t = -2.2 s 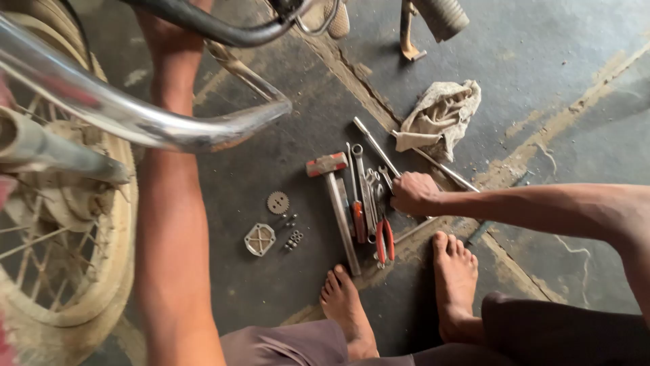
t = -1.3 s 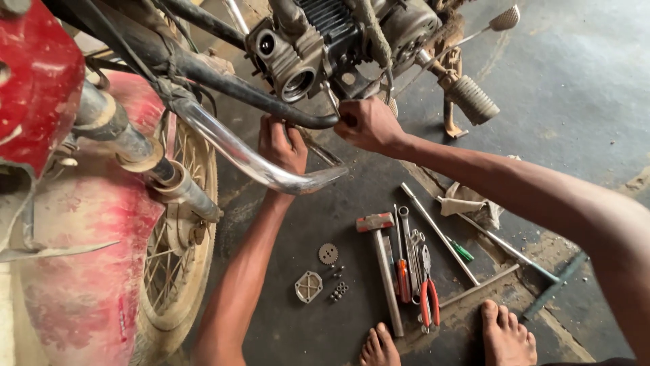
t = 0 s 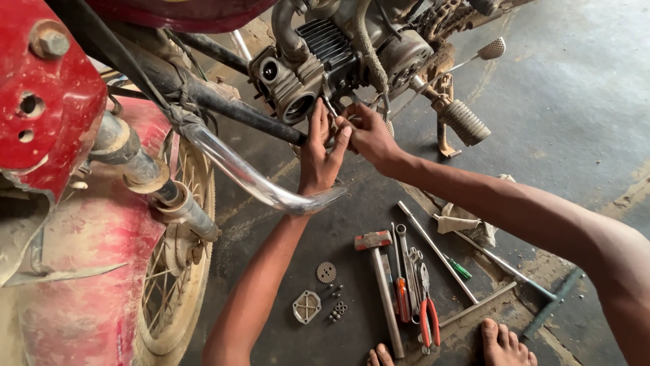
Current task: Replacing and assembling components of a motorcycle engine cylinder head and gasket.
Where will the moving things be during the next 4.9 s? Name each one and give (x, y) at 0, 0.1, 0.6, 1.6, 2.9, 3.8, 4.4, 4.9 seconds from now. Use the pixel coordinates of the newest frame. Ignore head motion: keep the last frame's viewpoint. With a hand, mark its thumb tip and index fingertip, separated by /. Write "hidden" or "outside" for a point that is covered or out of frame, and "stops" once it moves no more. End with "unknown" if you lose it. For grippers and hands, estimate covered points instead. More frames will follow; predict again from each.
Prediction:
steel open-end spanner: (332, 111) (332, 112) (335, 116) (309, 43) (306, 47) (284, 53) (382, 96) (381, 105)
left hand: (346, 130)/(318, 100) (347, 131)/(318, 100) (339, 130)/(326, 106) (336, 73)/(301, 34) (300, 68)/(286, 33) (300, 47)/(277, 16) (298, 23)/outside (301, 18)/(293, 7)
right hand: (337, 122)/(337, 120) (339, 119)/(338, 121) (345, 137)/(333, 123) (314, 78)/(306, 56) (329, 79)/(324, 61) (319, 60)/(320, 54) (407, 93)/(404, 88) (405, 99)/(402, 97)

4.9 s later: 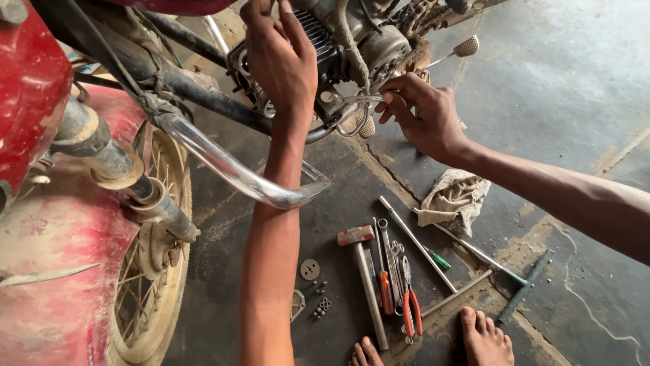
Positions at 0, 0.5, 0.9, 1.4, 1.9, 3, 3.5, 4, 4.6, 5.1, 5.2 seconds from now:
steel open-end spanner: (364, 99) (364, 106) (361, 114) (363, 124) (364, 132) (260, 14) hidden hidden hidden hidden hidden
left hand: (280, 8)/outside (277, 9)/outside (269, 4)/(275, 2) (266, 1)/(281, 14) outside (246, 4)/outside (248, 7)/outside outside outside outside (203, 3)/(180, 1)
right hand: (388, 93)/(384, 90) (388, 100)/(385, 99) (385, 108)/(383, 106) (386, 118)/(382, 115) (383, 125)/(380, 124) (276, 18)/outside outside (363, 84)/(350, 66) (427, 102)/(419, 83) (431, 111)/(418, 95) (430, 112)/(418, 95)

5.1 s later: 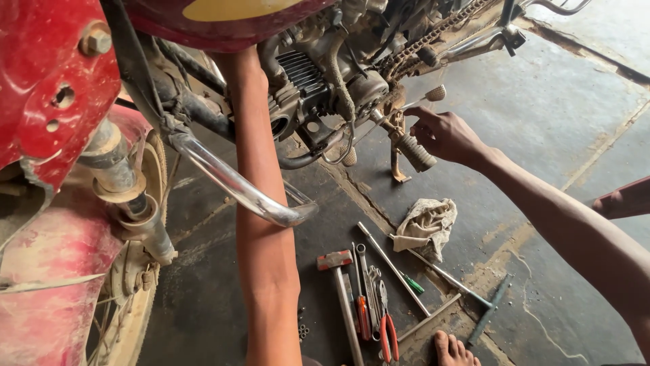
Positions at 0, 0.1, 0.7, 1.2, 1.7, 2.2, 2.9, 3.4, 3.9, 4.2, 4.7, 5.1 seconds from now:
left hand: (228, 16)/(200, 11) (223, 18)/(197, 14) (248, 20)/(205, 11) (239, 16)/(200, 13) (228, 19)/(194, 21) (236, 19)/(208, 13) (232, 25)/(198, 14) (228, 27)/(192, 20) (218, 18)/(196, 6) (218, 27)/(198, 14) (213, 24)/(198, 9) (214, 11)/outside
right hand: (416, 128)/(405, 113) (415, 129)/(405, 114) (415, 135)/(406, 120) (415, 140)/(406, 125) (418, 144)/(406, 130) (415, 147)/(405, 132) (411, 148)/(401, 135) stops

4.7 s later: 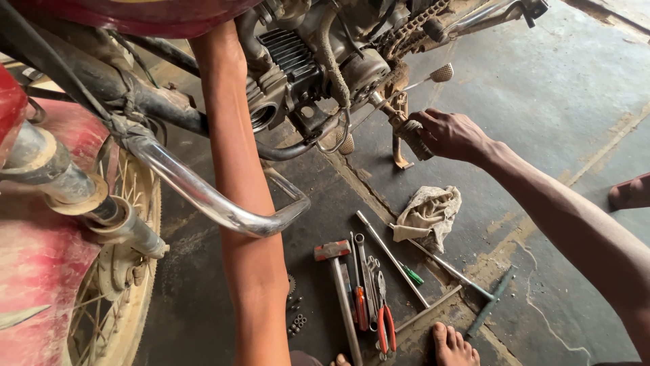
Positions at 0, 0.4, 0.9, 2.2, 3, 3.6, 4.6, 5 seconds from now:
steel open-end spanner: hidden hidden hidden hidden hidden hidden (246, 74) (310, 145)
left hand: outside outside outside (224, 4)/(212, 0) (225, 1)/outside (223, 5)/outside (279, 98)/(277, 97) (320, 167)/(313, 162)
right hand: (421, 132)/(409, 116) (421, 133)/(409, 116) (420, 131)/(409, 117) (415, 131)/(406, 115) (415, 131)/(407, 115) (413, 130)/(404, 116) (344, 101)/(334, 93) (317, 148)/(310, 150)

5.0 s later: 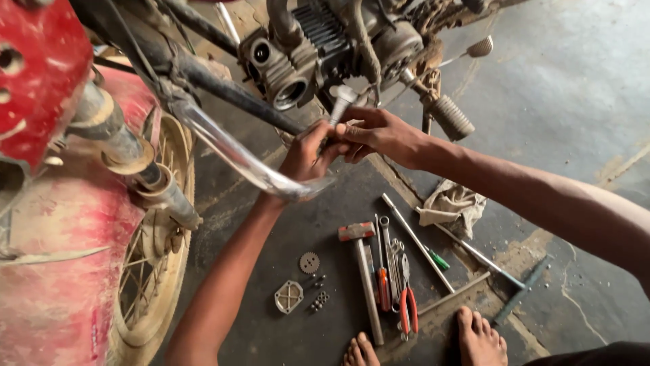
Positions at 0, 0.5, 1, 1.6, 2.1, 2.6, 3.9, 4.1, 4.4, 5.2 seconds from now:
steel open-end spanner: (339, 110) (374, 106) (362, 138) hidden hidden (375, 208) (385, 226) stops
small steel bolt: hidden hidden (357, 160) (340, 283) (330, 284) hidden (337, 282) stops
left hand: (345, 145)/(338, 140) (359, 161)/(358, 157) (358, 150)/(352, 150) (342, 139)/(341, 148) (343, 144)/(336, 152) (344, 134)/(337, 114) (309, 6)/outside stops
right hand: (343, 124)/(336, 129) (381, 101)/(377, 105) (358, 149)/(355, 145) (351, 281)/(347, 273) (334, 291)/(333, 275) (381, 214)/(381, 209) outside stops

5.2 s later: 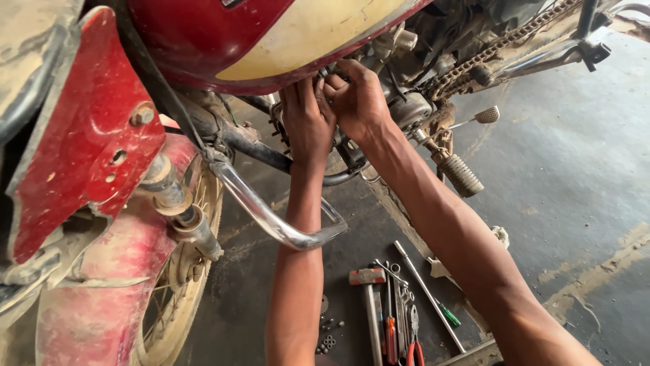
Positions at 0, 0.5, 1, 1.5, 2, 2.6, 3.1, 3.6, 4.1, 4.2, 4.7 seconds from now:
left hand: (320, 81)/(312, 61) (318, 80)/(308, 60) (315, 76)/(328, 84) (314, 77)/(315, 78) (315, 73)/(319, 79) (314, 69)/(317, 80) (310, 67)/(317, 80) (313, 71)/(319, 78) (314, 71)/(320, 82) stops
right hand: (341, 61)/(331, 59) (339, 61)/(324, 59) (338, 63)/(334, 71) (336, 63)/(333, 66) (340, 64)/(329, 67) stops

